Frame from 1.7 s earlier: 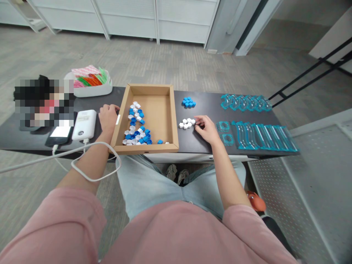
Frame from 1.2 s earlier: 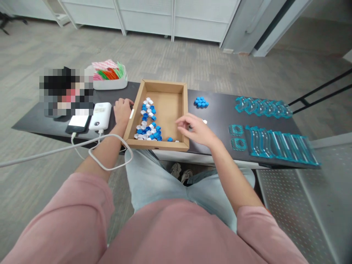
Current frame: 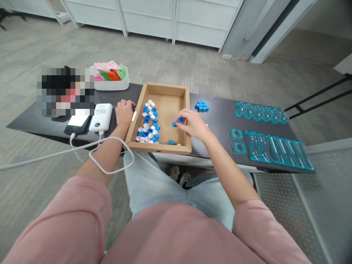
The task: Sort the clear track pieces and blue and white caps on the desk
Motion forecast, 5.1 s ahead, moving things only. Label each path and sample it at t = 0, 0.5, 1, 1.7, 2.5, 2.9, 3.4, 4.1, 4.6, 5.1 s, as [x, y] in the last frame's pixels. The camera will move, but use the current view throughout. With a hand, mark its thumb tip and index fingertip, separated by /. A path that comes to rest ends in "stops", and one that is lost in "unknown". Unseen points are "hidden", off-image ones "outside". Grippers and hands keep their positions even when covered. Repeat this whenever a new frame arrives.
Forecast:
blue cap: [181, 120] [192, 112] [216, 100] [210, 105] hidden hidden hidden hidden hidden hidden
blue cap: [174, 124] [161, 123] [161, 123] [161, 123] [165, 119] [213, 103] [209, 108] [209, 108] [209, 108] hidden
blue cap: hidden hidden hidden hidden hidden hidden hidden [164, 129] [210, 101] [210, 102]
right hand: [176, 123]/[175, 124] [189, 115]/[187, 112] [213, 100]/[218, 99] [209, 104]/[212, 103] [166, 122]/[159, 120] [210, 104]/[214, 103] [211, 109]/[214, 104] [161, 131]/[159, 133] [206, 97]/[210, 98] [210, 100]/[213, 101]

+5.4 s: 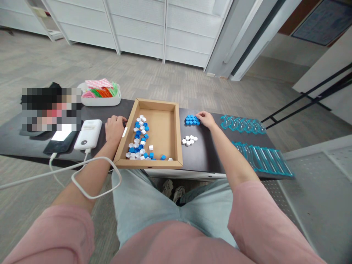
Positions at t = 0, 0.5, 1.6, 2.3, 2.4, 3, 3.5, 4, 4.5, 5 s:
white cap: [151, 147] [151, 147] [195, 136] hidden hidden hidden hidden hidden hidden hidden
right hand: [195, 115]/[198, 116] [170, 121]/[171, 121] [190, 134]/[194, 135] [185, 147]/[183, 141] [186, 147]/[184, 141] [157, 172]/[153, 164] [161, 151]/[157, 144] [162, 148]/[158, 142] [163, 147]/[160, 143] [164, 147]/[162, 142]

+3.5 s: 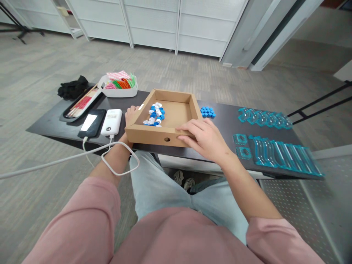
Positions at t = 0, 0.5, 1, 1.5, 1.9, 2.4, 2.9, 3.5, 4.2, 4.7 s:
shallow cardboard box: [168, 117] [167, 117] [168, 116] [169, 117] [170, 123] stops
white cap: hidden hidden hidden [151, 137] [151, 137] [151, 137] [151, 142] [178, 144] [192, 112] hidden
white cap: [185, 149] [185, 149] [185, 149] [185, 149] [185, 149] [185, 149] [185, 149] [183, 153] [191, 118] [213, 145]
right hand: [179, 138]/[174, 132] [180, 135]/[176, 130] [181, 134]/[177, 131] [182, 134]/[179, 130] [178, 151]/[175, 146] [171, 150]/[168, 153] [154, 147]/[150, 144] [186, 154]/[181, 153] [192, 123]/[195, 121] [213, 149]/[213, 146]

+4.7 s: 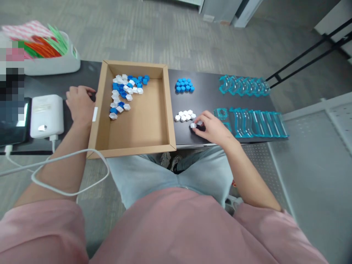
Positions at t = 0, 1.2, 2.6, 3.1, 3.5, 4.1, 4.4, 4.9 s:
white cap: [127, 107] [127, 107] [129, 108] [194, 105] [208, 127] [203, 125] [183, 126] [180, 123]
left hand: [92, 97]/[94, 94] [95, 100]/[93, 96] [96, 106]/[96, 95] [95, 105]/[94, 96] [92, 103]/[93, 96] stops
right hand: [194, 129]/[194, 126] [193, 129]/[195, 117] [130, 111]/[127, 107] [189, 111]/[195, 108] [202, 129]/[208, 127] [196, 127]/[200, 125] [181, 130]/[181, 125] [183, 128]/[183, 127]

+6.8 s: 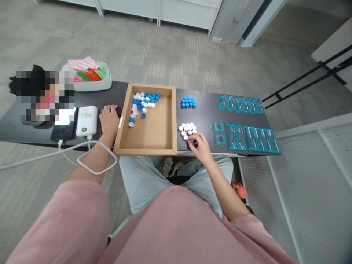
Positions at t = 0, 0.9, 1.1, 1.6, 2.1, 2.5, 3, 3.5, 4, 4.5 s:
white cap: [131, 125] [131, 125] [131, 125] [131, 125] [139, 132] [198, 117] [202, 119] [198, 123] hidden hidden
right hand: [188, 142]/[187, 140] [187, 142]/[183, 137] [187, 142]/[183, 135] [154, 127]/[151, 124] [139, 133]/[136, 133] [195, 120]/[198, 117] [201, 122]/[201, 118] [197, 126]/[200, 124] [181, 116]/[179, 113] [148, 115]/[142, 114]

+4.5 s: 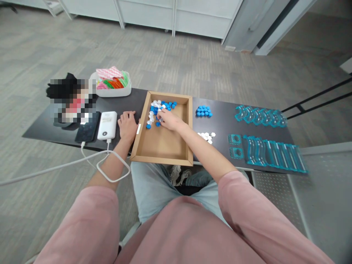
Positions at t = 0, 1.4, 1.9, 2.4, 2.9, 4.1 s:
white cap: [161, 120] [213, 134] hidden hidden hidden hidden
blue cap: hidden [176, 127] [176, 127] [176, 127] [176, 127] [214, 113]
right hand: [162, 121]/[157, 120] [204, 146]/[210, 130] [191, 145]/[190, 132] [195, 143]/[193, 134] [193, 134]/[190, 128] [213, 115]/[213, 114]

